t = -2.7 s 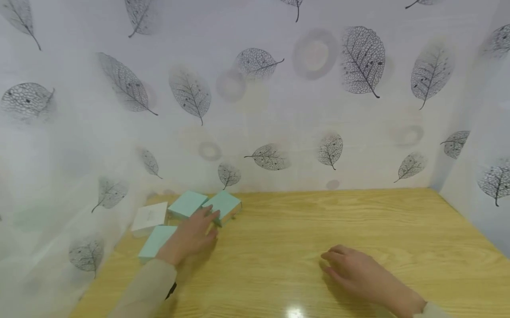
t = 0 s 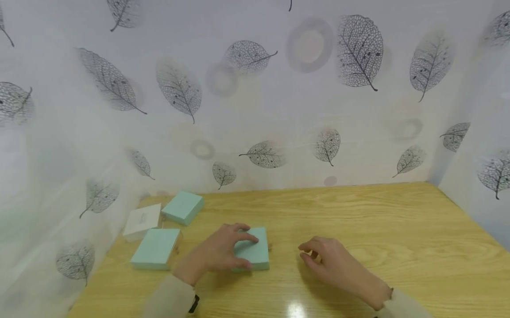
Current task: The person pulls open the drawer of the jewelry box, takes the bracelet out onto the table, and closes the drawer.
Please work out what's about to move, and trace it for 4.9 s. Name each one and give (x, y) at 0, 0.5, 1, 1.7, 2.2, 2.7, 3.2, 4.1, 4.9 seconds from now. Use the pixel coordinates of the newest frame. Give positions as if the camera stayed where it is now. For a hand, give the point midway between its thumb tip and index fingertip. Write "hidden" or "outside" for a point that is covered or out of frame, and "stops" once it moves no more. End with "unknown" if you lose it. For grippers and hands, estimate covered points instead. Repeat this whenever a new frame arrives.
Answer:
mint green jewelry box: (251, 248) (265, 253) (269, 253) stops
left hand: (254, 255) (268, 261) (273, 261) (273, 260) (275, 260) stops
right hand: (300, 254) (300, 252) (288, 252) (286, 253) (288, 252) (286, 250) (288, 250) stops

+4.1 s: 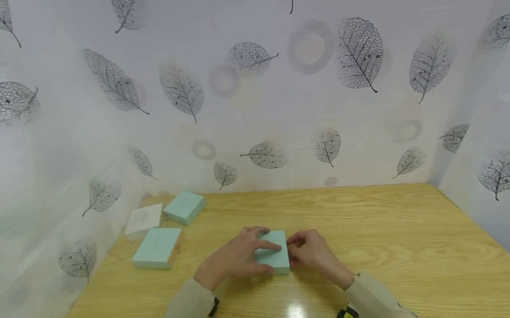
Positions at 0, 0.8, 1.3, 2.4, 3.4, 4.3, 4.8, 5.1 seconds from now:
right hand: (288, 249) (291, 249) (293, 249) (294, 248) (296, 248) stops

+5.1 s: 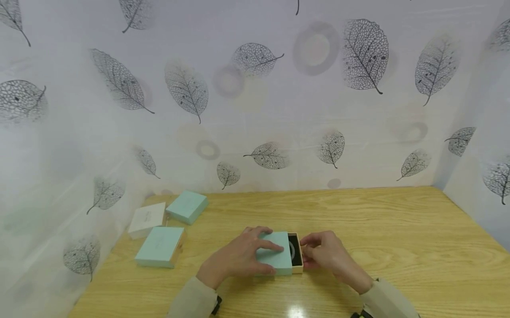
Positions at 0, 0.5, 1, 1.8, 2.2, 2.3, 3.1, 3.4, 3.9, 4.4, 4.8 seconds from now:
right hand: (302, 249) (304, 249) (304, 249) (306, 249) (310, 250) (310, 250) (311, 249) (312, 249) (314, 249) (318, 248) (322, 249)

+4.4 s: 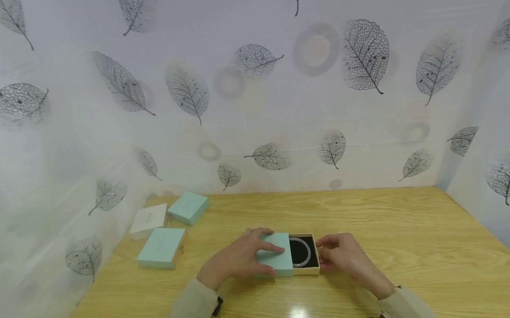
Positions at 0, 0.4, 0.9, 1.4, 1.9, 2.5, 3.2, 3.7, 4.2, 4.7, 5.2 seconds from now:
pale translucent bangle bracelet: (297, 252) (297, 252) (297, 252) (297, 252) (297, 252) (297, 252) (297, 252) (304, 251) (304, 249) (306, 245) (310, 245)
right hand: (319, 249) (323, 250) (324, 250) (324, 250) (325, 250) (330, 252) (329, 242) (317, 248) (319, 250) (319, 240) (324, 240)

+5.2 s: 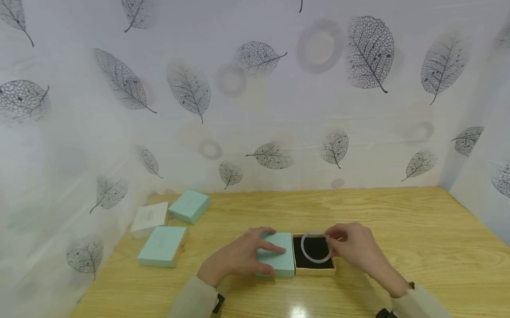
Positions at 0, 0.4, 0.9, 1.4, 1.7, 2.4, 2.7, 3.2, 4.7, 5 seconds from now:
pale translucent bangle bracelet: (316, 247) (321, 242) (328, 236) (333, 231) (334, 228) (341, 223) (343, 222) (345, 217) (353, 203) (353, 203)
right hand: (326, 240) (332, 235) (340, 231) (345, 227) (347, 223) (353, 219) (354, 218) (354, 213) (363, 205) (365, 205)

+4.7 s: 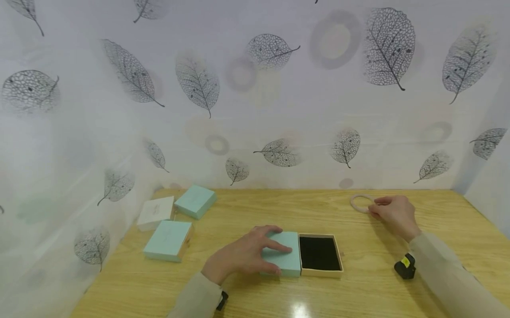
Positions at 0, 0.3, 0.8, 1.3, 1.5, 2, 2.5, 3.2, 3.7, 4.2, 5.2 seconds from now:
right hand: (373, 206) (376, 207) (368, 216) (353, 242) (346, 248) (336, 251) (335, 252) (332, 249) (330, 250) (329, 249) (326, 250)

